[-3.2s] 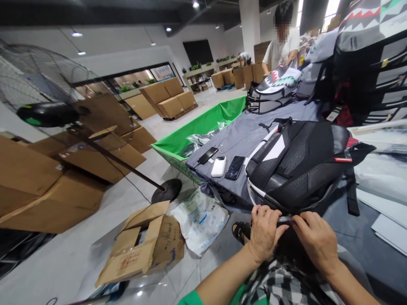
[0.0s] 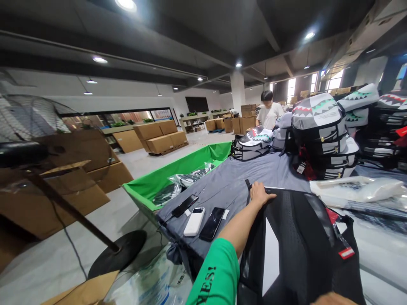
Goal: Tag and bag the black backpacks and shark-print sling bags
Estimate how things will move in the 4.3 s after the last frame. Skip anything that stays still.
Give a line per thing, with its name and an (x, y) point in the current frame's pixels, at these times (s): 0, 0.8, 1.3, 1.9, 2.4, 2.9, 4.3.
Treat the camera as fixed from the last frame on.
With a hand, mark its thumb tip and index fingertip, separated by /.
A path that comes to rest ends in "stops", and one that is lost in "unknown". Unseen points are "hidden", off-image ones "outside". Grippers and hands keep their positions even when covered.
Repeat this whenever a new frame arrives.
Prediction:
black backpack with white trim: (296, 250) (272, 209) (275, 212) (295, 238) (299, 234) (294, 236) (295, 233)

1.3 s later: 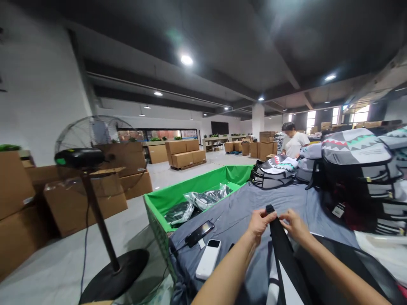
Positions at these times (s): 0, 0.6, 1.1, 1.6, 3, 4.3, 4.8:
black backpack with white trim: (321, 273) outside outside outside outside (337, 302) (318, 280)
left hand: (278, 211)/(273, 216) (314, 240)/(309, 230) outside outside/(406, 291) unknown
right hand: (277, 222)/(276, 221) outside outside outside (342, 246)/(347, 243) (314, 237)/(306, 237) (295, 232)/(289, 234)

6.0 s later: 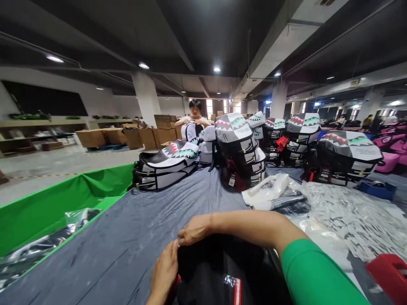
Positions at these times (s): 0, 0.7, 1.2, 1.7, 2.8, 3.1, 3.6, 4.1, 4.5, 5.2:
black backpack with white trim: (226, 273) (233, 281) (237, 289) (240, 290) (226, 284) (223, 292) outside outside (234, 278) outside
left hand: (176, 244)/(181, 246) (177, 242)/(185, 239) (246, 229)/(242, 228) (239, 220)/(230, 231) (218, 234)/(204, 215) (206, 256)/(200, 233) (203, 259)/(204, 251) (244, 265)/(228, 246) (240, 264)/(226, 244) (216, 254)/(221, 247)
right hand: (182, 246)/(190, 244) (247, 209)/(247, 215) (255, 217)/(248, 213) (248, 236)/(252, 243) (229, 223)/(230, 216) (232, 231)/(229, 221) (224, 269)/(228, 243) (225, 228)/(227, 222) (238, 214)/(233, 210) outside

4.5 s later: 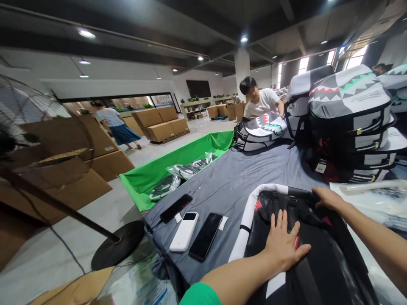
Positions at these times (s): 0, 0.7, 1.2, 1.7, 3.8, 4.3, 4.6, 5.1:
black backpack with white trim: (299, 250) (300, 281) (295, 273) (300, 277) hidden (297, 299) (298, 297) (305, 300)
left hand: (312, 245)/(299, 220) (287, 221)/(292, 219) outside outside/(311, 268) unknown
right hand: (317, 203)/(312, 196) outside/(274, 292) (284, 274)/(278, 279) (315, 252)/(319, 244) unknown

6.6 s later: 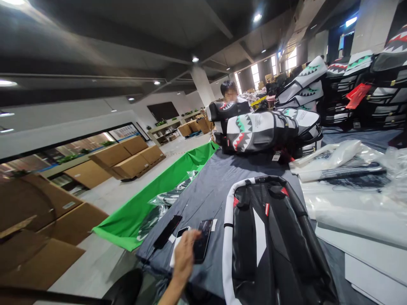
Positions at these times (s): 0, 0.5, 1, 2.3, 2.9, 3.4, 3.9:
black backpack with white trim: (275, 244) (275, 244) (289, 247) (279, 227) (280, 237) (282, 233) (279, 230)
clear plastic bag: hidden hidden hidden hidden (352, 205) (352, 205) (339, 171)
left hand: (198, 232)/(202, 236) (234, 239)/(239, 225) (296, 262)/(282, 221) (236, 189)/(239, 189) (285, 223)/(279, 202) stops

